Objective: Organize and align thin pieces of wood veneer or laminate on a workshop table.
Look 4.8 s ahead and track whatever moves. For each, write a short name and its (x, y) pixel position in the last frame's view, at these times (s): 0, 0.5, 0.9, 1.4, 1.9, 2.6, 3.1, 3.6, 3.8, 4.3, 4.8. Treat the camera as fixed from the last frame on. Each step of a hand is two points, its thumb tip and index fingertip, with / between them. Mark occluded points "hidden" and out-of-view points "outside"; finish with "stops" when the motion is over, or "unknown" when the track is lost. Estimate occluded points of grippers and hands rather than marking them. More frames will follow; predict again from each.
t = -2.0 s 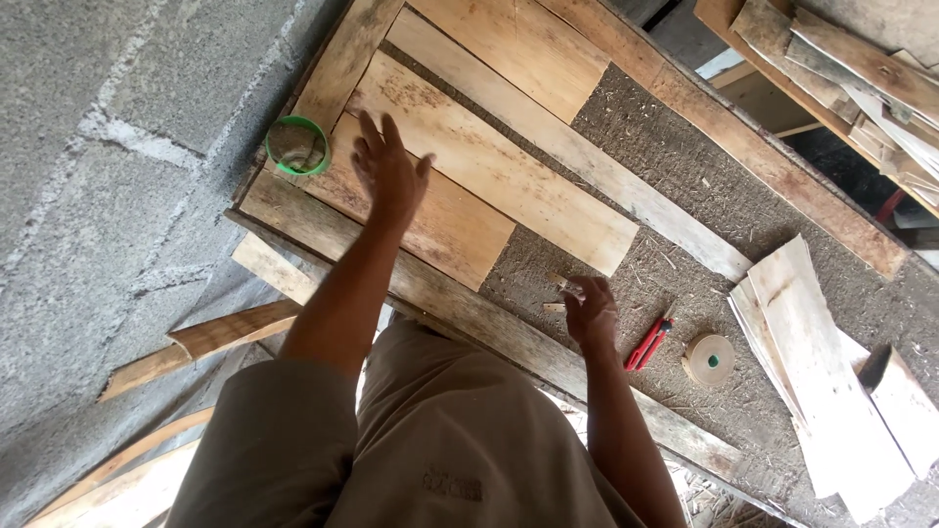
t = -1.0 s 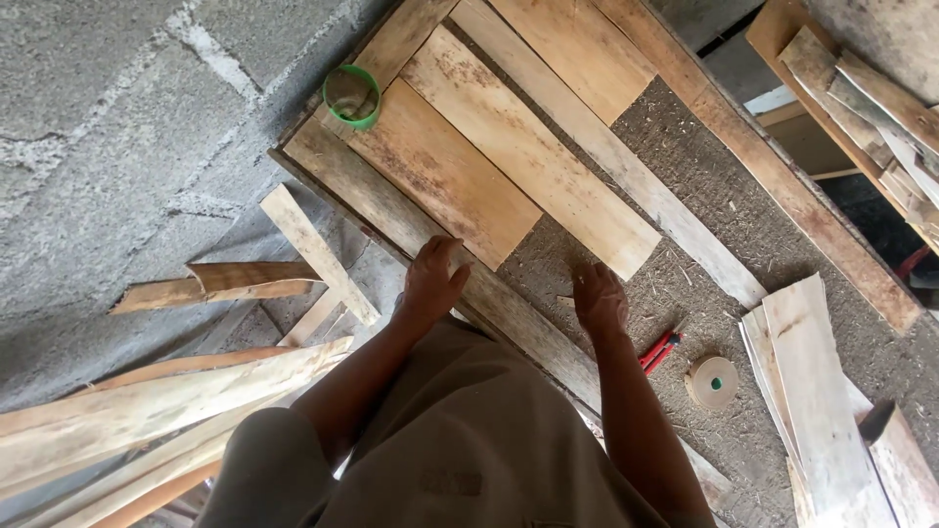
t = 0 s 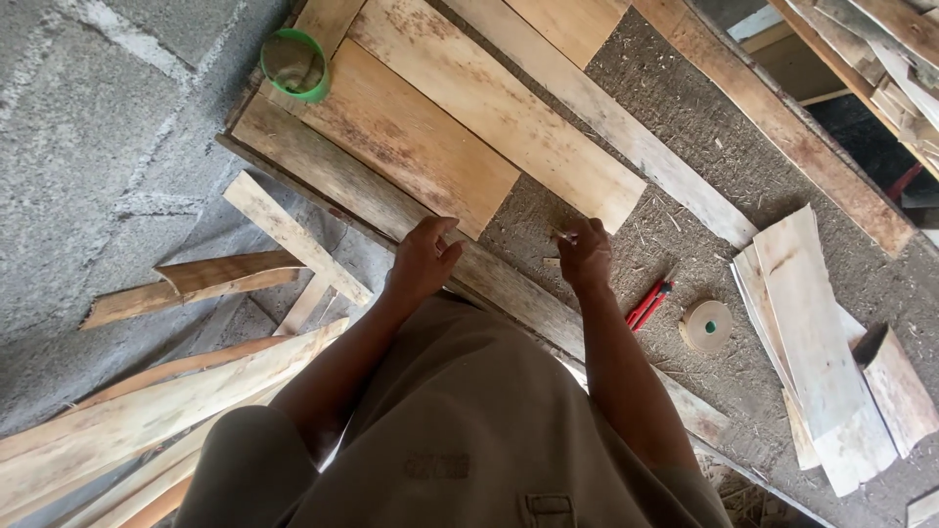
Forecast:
short strip of brown paper tape: (565, 235) (554, 229) (554, 225) (554, 225) (490, 203) (366, 144) (315, 107) (327, 112) (330, 112) (336, 108) (327, 110)
left hand: (464, 244)/(455, 221) (469, 239)/(458, 217) (460, 231)/(449, 209) (454, 225)/(444, 203) (473, 216)/(477, 219) (367, 146)/(369, 147) (315, 109)/(317, 110) (339, 106)/(314, 118) (338, 106)/(313, 119) (313, 108)/(305, 117) (321, 110)/(315, 105)
right hand: (557, 237)/(565, 230) (551, 235)/(556, 230) (556, 228)/(553, 226) (553, 226)/(557, 226) (504, 202)/(504, 201) (390, 145)/(390, 134) (346, 98)/(345, 95) (349, 100)/(357, 87) (353, 102)/(363, 89) (362, 108)/(377, 90) (361, 112)/(369, 88)

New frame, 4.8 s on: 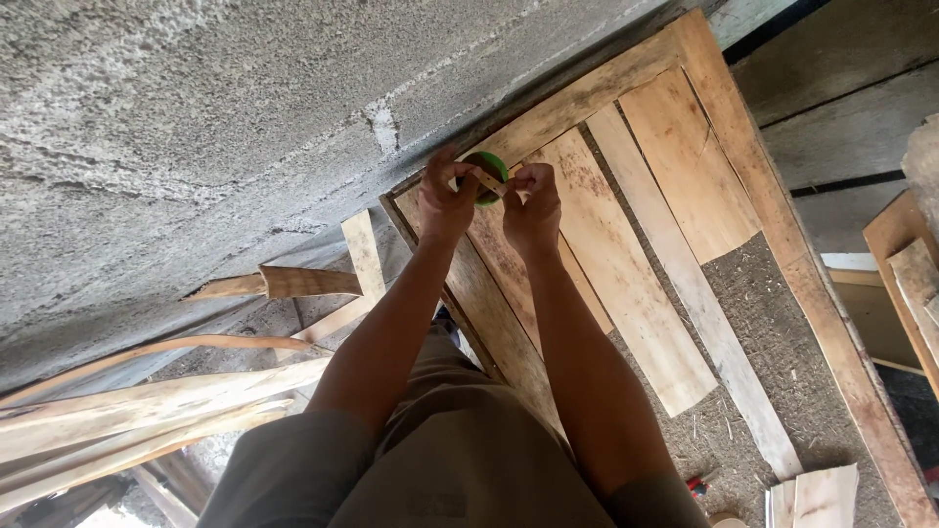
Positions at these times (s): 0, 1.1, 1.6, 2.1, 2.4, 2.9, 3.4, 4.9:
green plastic cup with sponge: (484, 175) (484, 175) (486, 166) (478, 167) (508, 152) (551, 103) (547, 112) (555, 132)
short strip of brown paper tape: (489, 180) (486, 173) (446, 152) (448, 185) (459, 185) (466, 184) hidden (510, 159)
left hand: (472, 171)/(469, 163) (471, 169)/(474, 168) (429, 154)/(432, 154) (439, 185)/(440, 179) (440, 184)/(444, 178) (457, 194)/(459, 179) (459, 180)/(458, 184) (498, 154)/(497, 153)
right hand: (502, 188)/(521, 175) (497, 166)/(508, 163) (475, 173)/(507, 137) (468, 192)/(494, 135) (490, 176)/(529, 124) (534, 130)/(573, 76) (533, 141)/(570, 77) (500, 217)/(511, 179)

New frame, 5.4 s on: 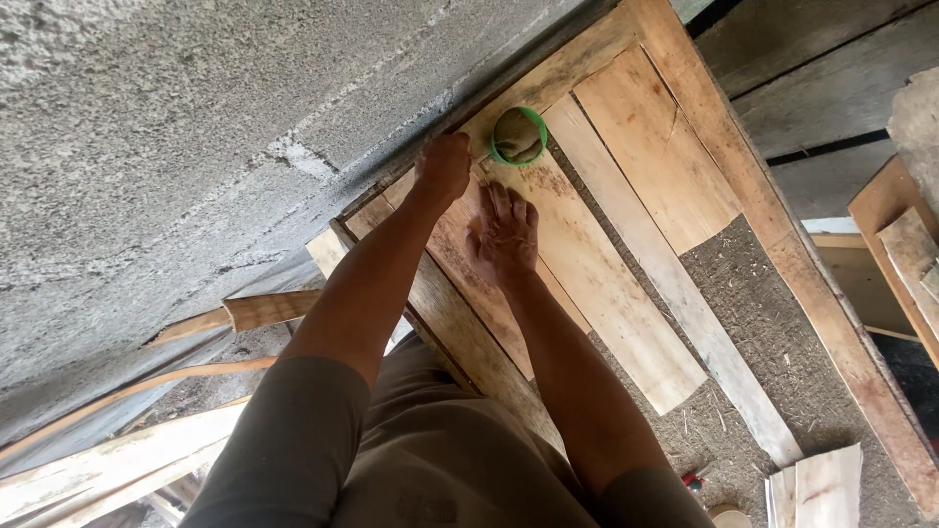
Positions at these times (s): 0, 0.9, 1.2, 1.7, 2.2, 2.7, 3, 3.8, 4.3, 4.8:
green plastic cup with sponge: (518, 136) (518, 136) (518, 136) (518, 136) (518, 136) (514, 129) (508, 132) (496, 140) (487, 148) (493, 151)
left hand: (467, 160)/(465, 157) (463, 148)/(457, 145) (462, 196)/(483, 164) (465, 203)/(474, 161) (472, 204)/(481, 163) (471, 199)/(480, 161) (471, 199)/(477, 160) (471, 204)/(484, 172) (474, 205)/(486, 177) (471, 223)/(469, 185)
right hand: (470, 234)/(485, 182) (469, 232)/(488, 174) (470, 231)/(487, 177) (466, 230)/(484, 175) (474, 234)/(489, 177) (500, 151)/(554, 78) (502, 158)/(527, 99) (486, 165)/(519, 108) (475, 180)/(508, 118) (477, 181)/(511, 122)

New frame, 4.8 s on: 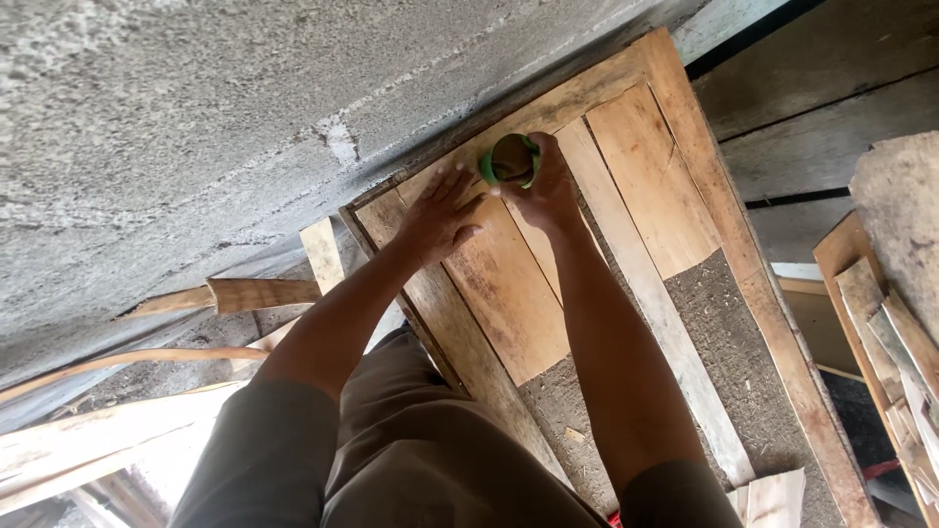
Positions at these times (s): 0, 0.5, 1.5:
green plastic cup with sponge: (511, 161) (508, 165) (521, 185)
left hand: (482, 229)/(482, 191) (471, 258)/(467, 219) (353, 390)/(356, 392)
right hand: (493, 189)/(532, 136) (522, 154)/(539, 132) (515, 466)/(544, 450)

